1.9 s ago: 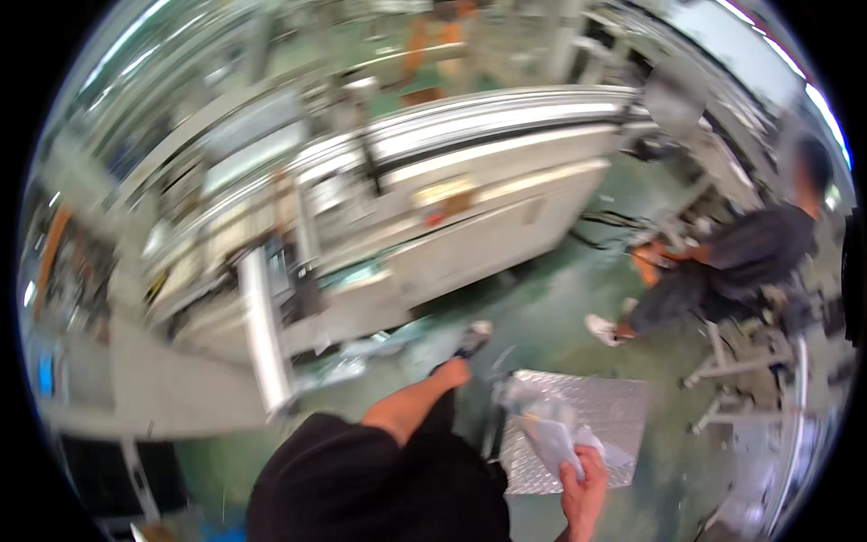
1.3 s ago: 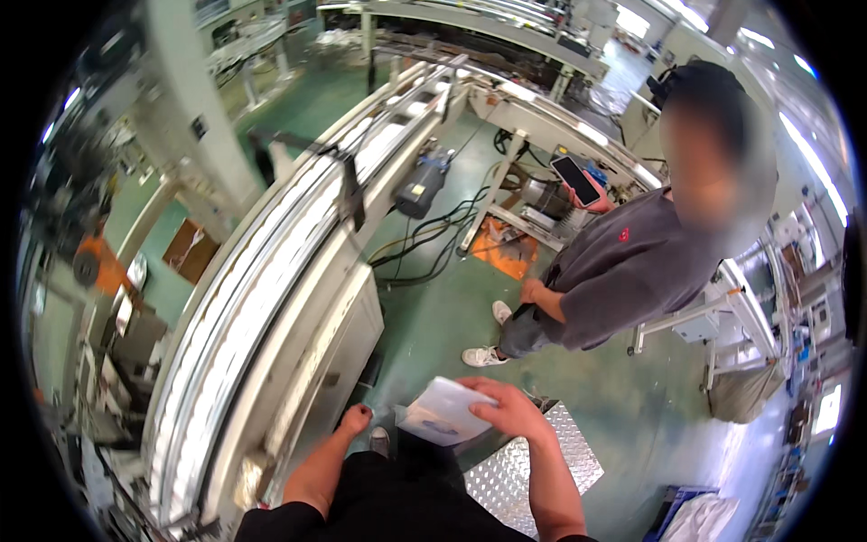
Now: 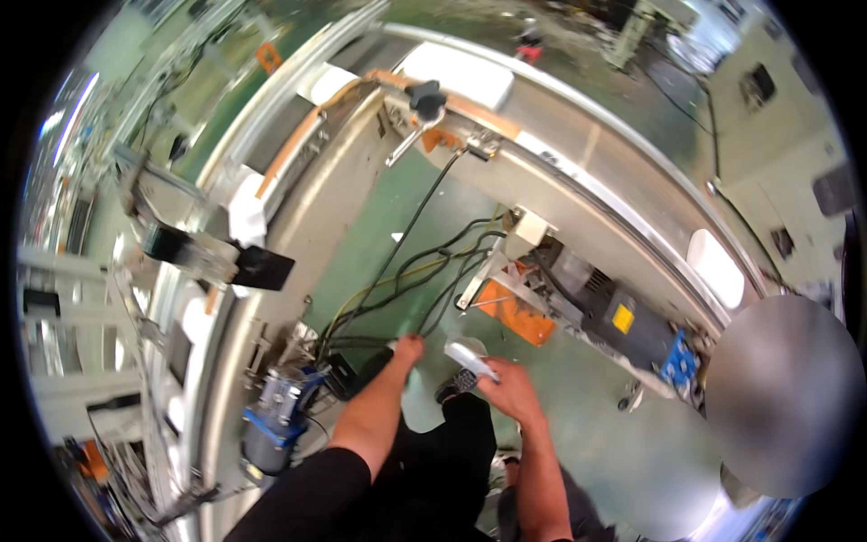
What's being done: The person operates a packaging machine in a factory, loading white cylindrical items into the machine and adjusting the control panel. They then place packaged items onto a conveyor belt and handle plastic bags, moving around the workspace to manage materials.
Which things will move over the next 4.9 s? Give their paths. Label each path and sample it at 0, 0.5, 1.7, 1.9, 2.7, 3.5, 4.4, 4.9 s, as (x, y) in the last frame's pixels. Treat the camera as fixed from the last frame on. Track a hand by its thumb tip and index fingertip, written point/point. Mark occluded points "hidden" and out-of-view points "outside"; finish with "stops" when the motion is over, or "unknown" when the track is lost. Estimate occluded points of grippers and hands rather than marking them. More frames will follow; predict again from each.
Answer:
stack of printed plastic bags: (469, 358) (430, 299) hidden hidden hidden (118, 169) (85, 265) (79, 321)
left hand: (417, 340)/(417, 343) (355, 266)/(352, 263) (333, 304)/(312, 289) (331, 300)/(313, 289) (209, 206)/(216, 221) (122, 172)/(120, 173) (85, 262)/(86, 265) (89, 381)/(94, 383)
right hand: (482, 379)/(481, 366) (442, 304)/(438, 300) unknown

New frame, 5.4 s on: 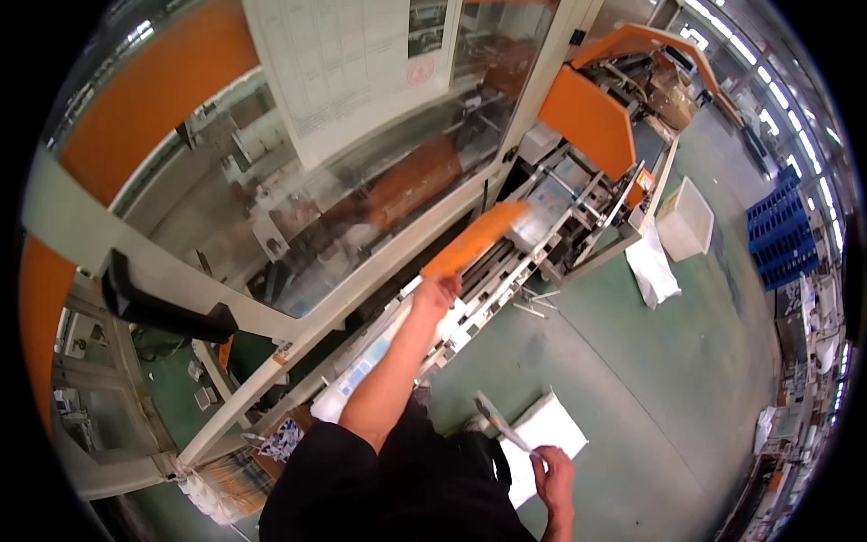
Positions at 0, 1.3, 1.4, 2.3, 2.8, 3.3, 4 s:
stack of printed plastic bags: (501, 424) (540, 323) (545, 328) (386, 366) stops
orange hinged guard plate: (474, 240) (457, 221) stops
left hand: (438, 265)/(444, 265) (468, 427)/(469, 411) (465, 430)/(467, 416) (314, 442)/(316, 437) (303, 440)/(301, 438) (307, 434)/(304, 435) (322, 410)/(323, 407)
right hand: (534, 456)/(537, 454) (677, 230)/(651, 167) (682, 223)/(657, 165) (467, 295)/(472, 291) (460, 299)/(464, 303) (464, 299)/(467, 303) (470, 271)/(471, 269)

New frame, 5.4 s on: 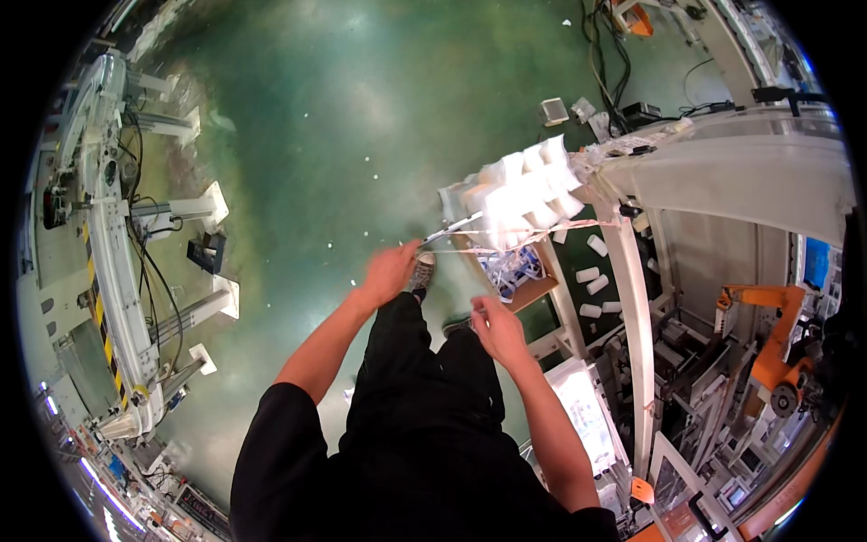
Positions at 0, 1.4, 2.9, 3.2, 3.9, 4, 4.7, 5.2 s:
stack of printed plastic bags: hidden (496, 210) (436, 226) (399, 266) (571, 465) (610, 505) (631, 511) (616, 470)
left hand: (416, 260)/(415, 246) (397, 317)/(401, 315) (378, 301)/(382, 299) (369, 299)/(360, 253) (497, 397)/(526, 385) (532, 399)/(557, 389) (582, 404)/(584, 399) (593, 402)/(591, 395)
right hand: (476, 314)/(479, 301) (488, 234)/(527, 216) (433, 269)/(437, 259) (403, 306)/(406, 295) (537, 539)/(569, 534) outside (629, 525)/(629, 520) (602, 477)/(597, 476)

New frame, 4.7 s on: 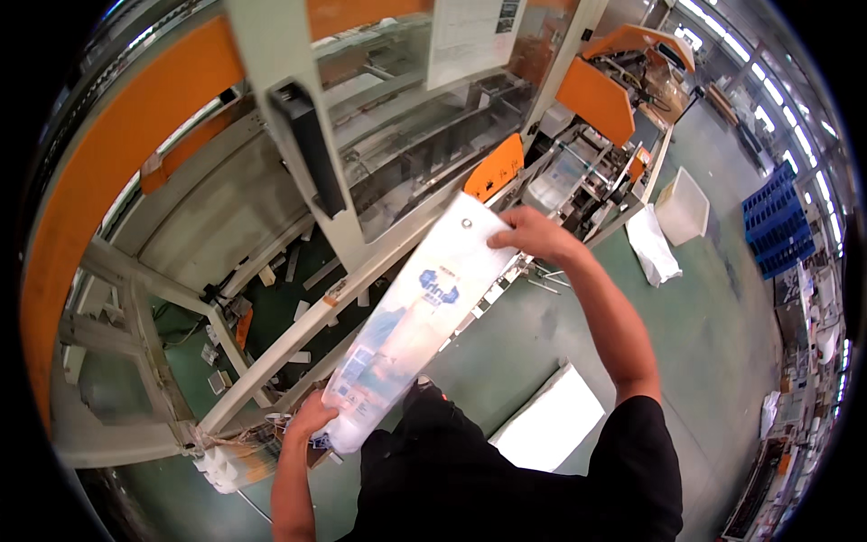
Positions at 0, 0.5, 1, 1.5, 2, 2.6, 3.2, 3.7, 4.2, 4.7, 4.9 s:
stack of printed plastic bags: (413, 318) (427, 294) (429, 288) (429, 287) (428, 291) (426, 308) (387, 364) stops
stack of printed plastic bags: hidden hidden hidden hidden hidden hidden hidden (241, 504) (237, 504) (276, 528) (295, 541)
left hand: (337, 412)/(343, 398) (355, 371)/(359, 364) (357, 370)/(361, 365) (356, 366)/(362, 361) (358, 366)/(362, 362) (355, 381)/(351, 372) (347, 489)/(346, 486) (260, 530)/(242, 524) (240, 514)/(223, 503) (276, 529)/(274, 529) outside
right hand: (492, 242)/(491, 237) (494, 249)/(500, 250) (489, 250)/(494, 254) (490, 251)/(494, 255) (492, 255)/(496, 263) (503, 234)/(502, 232) (327, 494)/(321, 487) (264, 501)/(251, 483) (252, 503)/(242, 497) (281, 526)/(271, 522) (301, 540)/(293, 537)

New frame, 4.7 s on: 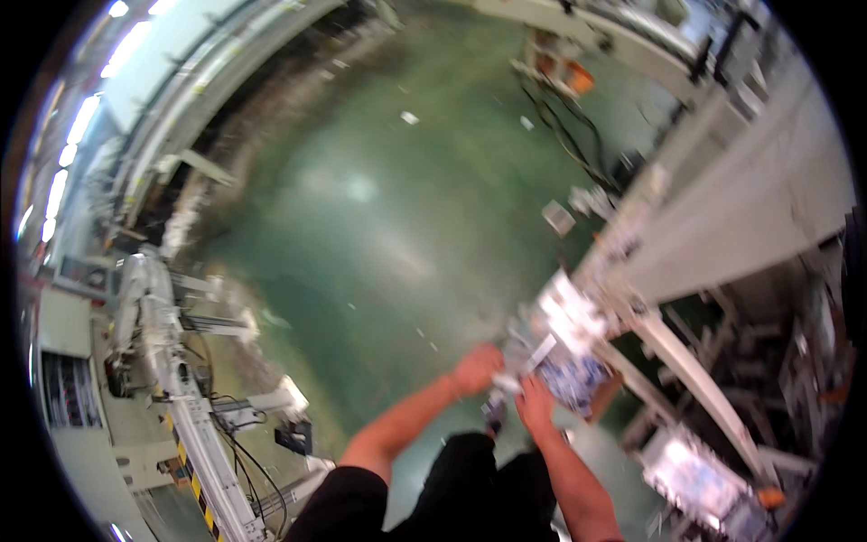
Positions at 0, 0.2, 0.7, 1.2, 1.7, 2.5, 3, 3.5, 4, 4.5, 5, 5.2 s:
stack of printed plastic bags: (505, 379) (480, 398) (463, 441) (543, 499) (758, 532) (718, 487) (710, 474) (710, 473) (702, 468) stops
left hand: (495, 373)/(495, 371) (466, 404)/(470, 399) (451, 449)/(453, 438) (511, 520)/(533, 497) (651, 506)/(670, 482) (688, 465)/(684, 460) (682, 448)/(675, 443) (685, 451)/(675, 445) (677, 444)/(670, 438) (634, 436)/(631, 428) (508, 438)/(503, 436) (478, 446)/(475, 447)
right hand: (519, 394)/(521, 380) (493, 413)/(494, 401) (472, 450)/(474, 438) (545, 539)/(555, 526) unknown

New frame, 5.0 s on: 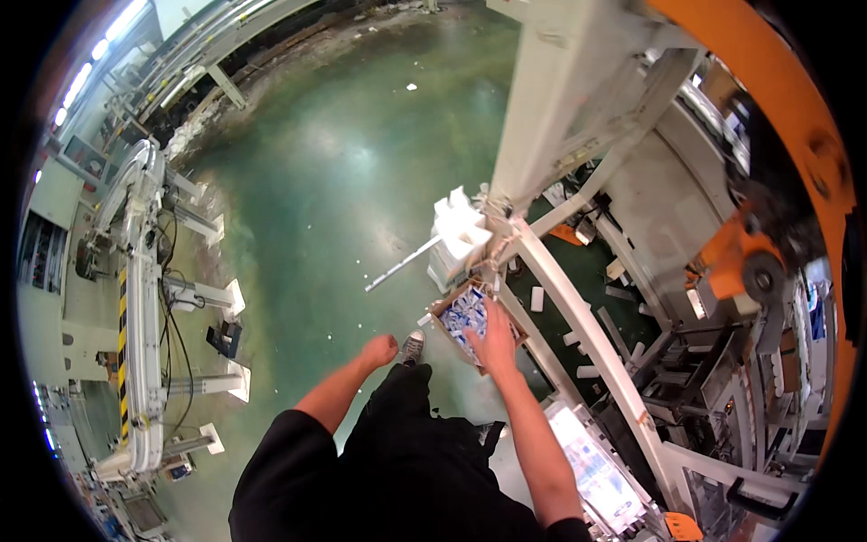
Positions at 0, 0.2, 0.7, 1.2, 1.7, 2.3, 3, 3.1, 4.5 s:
stack of printed plastic bags: hidden (455, 248) (451, 245) (429, 265) (377, 311) (372, 367) (599, 481) (618, 467) (595, 473)
left hand: (396, 349)/(393, 348) (369, 353)/(368, 354) (345, 352)/(347, 357) (357, 332)/(359, 335) (355, 334)/(351, 312) (365, 386)/(381, 350) (512, 463)/(533, 447) (514, 463)/(535, 448) (550, 400)/(549, 388)
right hand: (470, 334)/(490, 307) (455, 276)/(475, 255) (450, 275)/(470, 259) (430, 301)/(439, 289) (393, 320)/(398, 309) (377, 398)/(377, 379) outside unknown

